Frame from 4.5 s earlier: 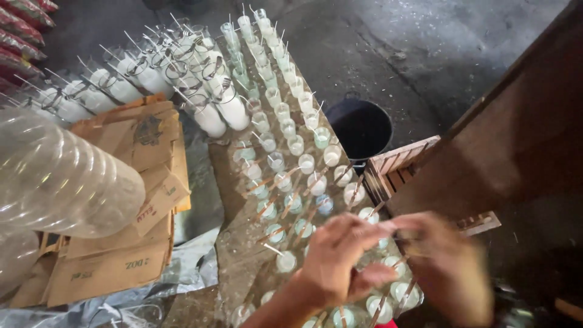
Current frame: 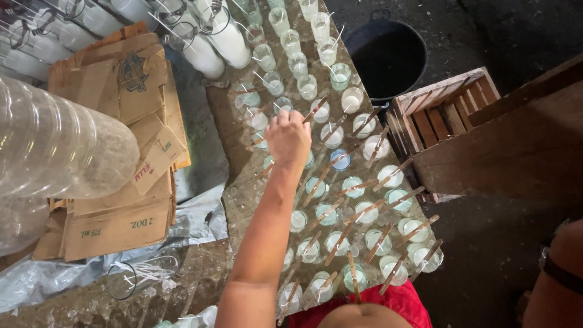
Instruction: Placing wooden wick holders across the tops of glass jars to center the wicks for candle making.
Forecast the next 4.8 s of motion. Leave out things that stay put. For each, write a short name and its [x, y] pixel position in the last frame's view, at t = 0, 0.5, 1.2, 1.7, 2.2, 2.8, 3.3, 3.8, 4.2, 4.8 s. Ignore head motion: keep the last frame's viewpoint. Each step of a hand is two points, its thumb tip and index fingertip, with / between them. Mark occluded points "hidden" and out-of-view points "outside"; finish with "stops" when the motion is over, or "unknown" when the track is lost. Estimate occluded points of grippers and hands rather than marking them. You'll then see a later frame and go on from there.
flat wooden wick holder stick: hidden hidden [377, 235] [343, 226] [362, 225] [392, 215] [414, 210] [436, 229] [488, 260] outside
dark wooden wick holder stick: hidden hidden hidden [407, 228] [428, 223] [397, 234] [386, 249] [419, 253] [468, 307] outside
left hand: [307, 126]/[300, 125] [315, 113]/[303, 114] [375, 244]/[376, 231] [316, 218]/[313, 219] [330, 226]/[333, 228] [378, 245]/[376, 239] [377, 259]/[373, 253] [403, 264]/[407, 257] [449, 290]/[446, 292] outside

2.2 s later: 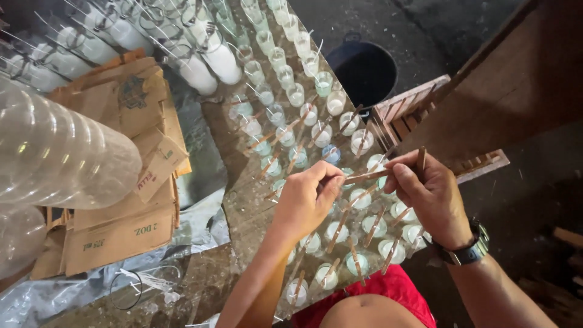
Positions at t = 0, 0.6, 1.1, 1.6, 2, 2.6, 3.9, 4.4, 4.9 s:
flat wooden wick holder stick: [366, 176] [390, 166] [408, 164] [428, 170] [473, 182] outside [491, 217] [469, 211] [342, 100]
dark wooden wick holder stick: [421, 166] [396, 184] [389, 201] [417, 187] [463, 225] [543, 290] [531, 204] [580, 196] outside
left hand: [339, 177]/[342, 181] [381, 193]/[379, 187] [382, 212]/[377, 207] [405, 199]/[408, 193] [446, 214]/[444, 214] [532, 294]/[546, 291] [484, 209]/[479, 234] [454, 215]/[447, 216] [330, 112]/[331, 111]
right hand: [398, 167]/[385, 165] [408, 154]/[392, 151] [430, 156]/[411, 152] [454, 172]/[450, 167] [493, 195]/[490, 193] outside [522, 208]/[503, 210] [563, 204]/[539, 201] outside/[578, 174]

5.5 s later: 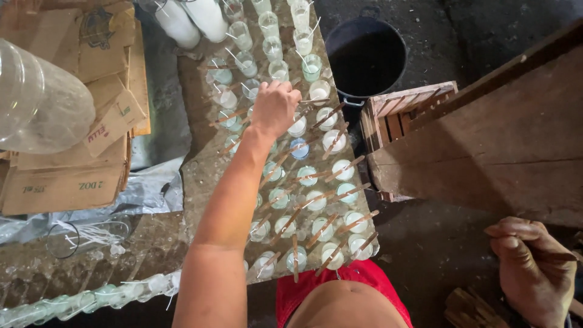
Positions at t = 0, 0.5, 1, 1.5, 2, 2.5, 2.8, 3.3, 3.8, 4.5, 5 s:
flat wooden wick holder stick: [307, 102] [309, 102] [309, 101] [312, 97] [318, 97] [317, 88] [317, 89] [316, 84] [315, 87] stops
dark wooden wick holder stick: [537, 248] [529, 242] [533, 242] [533, 240] [519, 231] [514, 234] [513, 232] [517, 236] [457, 226] [352, 209] [342, 225]
left hand: [289, 99]/[295, 102] [292, 98]/[296, 102] [289, 97]/[296, 101] [293, 94]/[301, 97] [306, 85]/[300, 97] [299, 79]/[299, 84] [297, 86]/[300, 87] [296, 83]/[303, 88] [320, 83]/[333, 89] [318, 204]/[315, 206] [312, 239]/[322, 221]
right hand: [502, 232]/[499, 232] [507, 234]/[503, 228] [508, 235]/[505, 227] [509, 233]/[505, 230] [504, 229]/[494, 223] [500, 231]/[492, 229] [497, 230]/[488, 241] [496, 227]/[484, 229] [445, 242]/[435, 251] [391, 222]/[381, 240] [362, 224]/[365, 227]

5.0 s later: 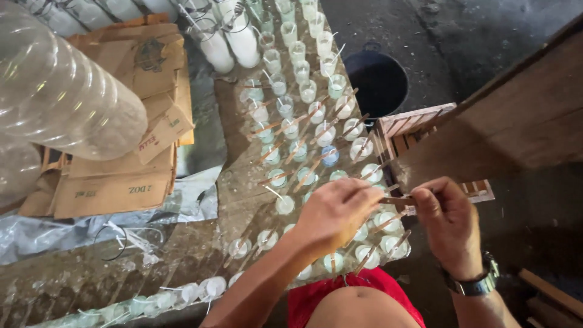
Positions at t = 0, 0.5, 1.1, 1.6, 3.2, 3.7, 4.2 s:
dark wooden wick holder stick: [396, 200] [296, 112] [307, 88] [307, 89] [294, 84] hidden hidden
left hand: [373, 210]/[382, 192] [293, 112]/[291, 109] [301, 99]/[295, 94] [301, 98]/[295, 93] [239, 97]/[240, 101] [286, 239]/[279, 233] outside
right hand: [418, 193]/[418, 199] [502, 177]/[523, 218] [490, 189]/[487, 176] [488, 205]/[486, 189] unknown

